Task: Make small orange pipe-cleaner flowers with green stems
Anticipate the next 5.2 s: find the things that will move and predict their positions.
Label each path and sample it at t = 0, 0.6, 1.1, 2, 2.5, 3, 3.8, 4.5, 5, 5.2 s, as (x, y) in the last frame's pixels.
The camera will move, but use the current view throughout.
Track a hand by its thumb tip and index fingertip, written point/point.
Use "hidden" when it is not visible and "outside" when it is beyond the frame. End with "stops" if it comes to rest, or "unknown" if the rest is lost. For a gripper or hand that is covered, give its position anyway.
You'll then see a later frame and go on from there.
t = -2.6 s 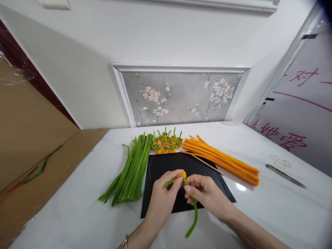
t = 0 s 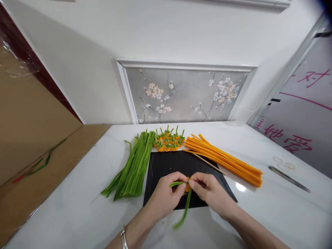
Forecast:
orange pipe-cleaner flower with green stem: (188, 184) (188, 185) (188, 185) (186, 179) (187, 187) (187, 186) (191, 194) (192, 200) (188, 187) (184, 181)
left hand: (186, 184)/(191, 185) (185, 187)/(190, 187) (186, 190)/(190, 188) (183, 184)/(192, 183) (186, 190)/(192, 188) (186, 189)/(187, 184) (190, 197)/(191, 183) (193, 205)/(191, 185) (189, 191)/(191, 174) (183, 183)/(188, 180)
right hand: (187, 181)/(193, 192) (185, 182)/(190, 190) (187, 181)/(192, 188) (191, 180)/(199, 193) (196, 186)/(192, 193) (195, 179)/(191, 183) (192, 185)/(191, 193) (190, 192)/(191, 199) (197, 172)/(196, 175) (187, 195)/(193, 206)

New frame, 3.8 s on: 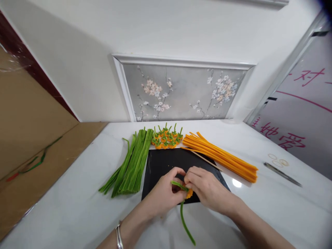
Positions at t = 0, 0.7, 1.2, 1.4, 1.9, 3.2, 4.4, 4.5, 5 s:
orange pipe-cleaner flower with green stem: (188, 190) (189, 196) (185, 184) (182, 177) (183, 175) (183, 175) (185, 185) (185, 188) (185, 176)
left hand: (188, 193)/(188, 179) (190, 201)/(188, 181) (186, 188)/(188, 171) (181, 180)/(186, 176) (181, 176)/(185, 172) (180, 174)/(185, 179) (185, 181)/(187, 188) (187, 184)/(187, 191) (181, 176)/(186, 184)
right hand: (189, 182)/(188, 189) (187, 189)/(188, 195) (195, 168)/(193, 172) (184, 191)/(190, 202) (181, 181)/(186, 190) (183, 177)/(186, 180) (188, 179)/(186, 187) (189, 183)/(184, 191) (187, 174)/(193, 187)

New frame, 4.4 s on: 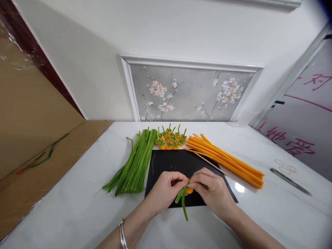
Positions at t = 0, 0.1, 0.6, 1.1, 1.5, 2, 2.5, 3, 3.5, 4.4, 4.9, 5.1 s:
orange pipe-cleaner flower with green stem: (188, 187) (189, 189) (188, 177) (191, 185) (188, 180) (188, 178) (189, 179) (186, 175) (186, 177) (187, 177) (187, 180) (189, 181)
left hand: (189, 182)/(190, 190) (190, 185)/(190, 192) (185, 177)/(189, 186) (190, 179)/(190, 187) (186, 177)/(188, 183) (187, 177)/(188, 178) (192, 180)/(192, 175) (189, 174)/(186, 171) (186, 175)/(185, 175) (186, 178)/(187, 177) (188, 178)/(191, 179) (191, 179)/(192, 181)
right hand: (192, 181)/(190, 189) (193, 184)/(188, 193) (191, 176)/(196, 189) (199, 182)/(194, 191) (194, 177)/(192, 181) (194, 179)/(194, 187) (195, 175)/(190, 180) (192, 180)/(194, 184) (194, 178)/(189, 181) (190, 176)/(188, 181) (190, 178)/(193, 185) (190, 177)/(193, 184)

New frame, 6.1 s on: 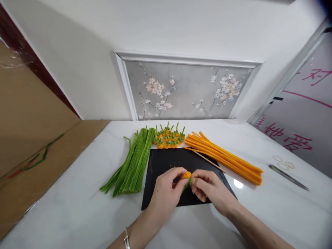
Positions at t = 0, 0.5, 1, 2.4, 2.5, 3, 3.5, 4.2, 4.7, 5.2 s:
left hand: (185, 179)/(189, 176) (187, 178)/(189, 179) (188, 180)/(192, 180) (188, 175)/(190, 173) (187, 175)/(190, 172) (184, 173)/(187, 169) (185, 174)/(190, 173) (192, 178)/(194, 175) (191, 177)/(195, 176) (189, 176)/(192, 174)
right hand: (193, 183)/(194, 187) (194, 182)/(191, 189) (194, 183)/(190, 191) (197, 176)/(189, 178) (194, 180)/(186, 181) (188, 187)/(191, 184) (186, 183)/(195, 193) (193, 172)/(195, 181) (192, 173)/(196, 182) (190, 177)/(193, 184)

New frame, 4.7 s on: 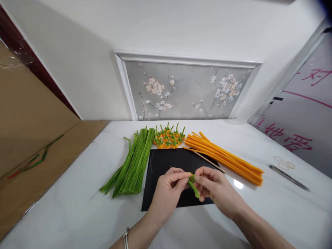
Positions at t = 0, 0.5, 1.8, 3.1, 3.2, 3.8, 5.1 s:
left hand: (191, 178)/(196, 176) (190, 176)/(192, 175) (195, 185)/(198, 180) (196, 181)/(197, 179) (196, 180)/(197, 179) (188, 179)/(196, 173) (189, 172)/(191, 172)
right hand: (193, 174)/(197, 183) (190, 177)/(194, 185) (197, 180)/(192, 187) (201, 183)/(192, 185) (200, 181)/(193, 184) (195, 180)/(199, 188) (197, 179)/(194, 179)

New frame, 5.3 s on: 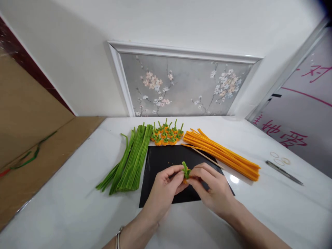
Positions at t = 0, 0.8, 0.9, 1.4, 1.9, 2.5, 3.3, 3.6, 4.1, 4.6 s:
left hand: (190, 170)/(191, 169) (191, 176)/(191, 170) (191, 175)/(192, 169) (183, 171)/(190, 168) (193, 181)/(194, 169) (190, 179)/(190, 173) (181, 178)/(186, 163) (178, 175)/(186, 160) (184, 175)/(190, 172) (183, 175)/(185, 175)
right hand: (192, 178)/(189, 179) (194, 179)/(185, 179) (193, 178)/(187, 180) (201, 173)/(194, 174) (198, 174)/(191, 175) (199, 174)/(191, 174) (197, 179)/(194, 174) (189, 177)/(187, 174) (193, 174)/(191, 174) (194, 174)/(187, 176)

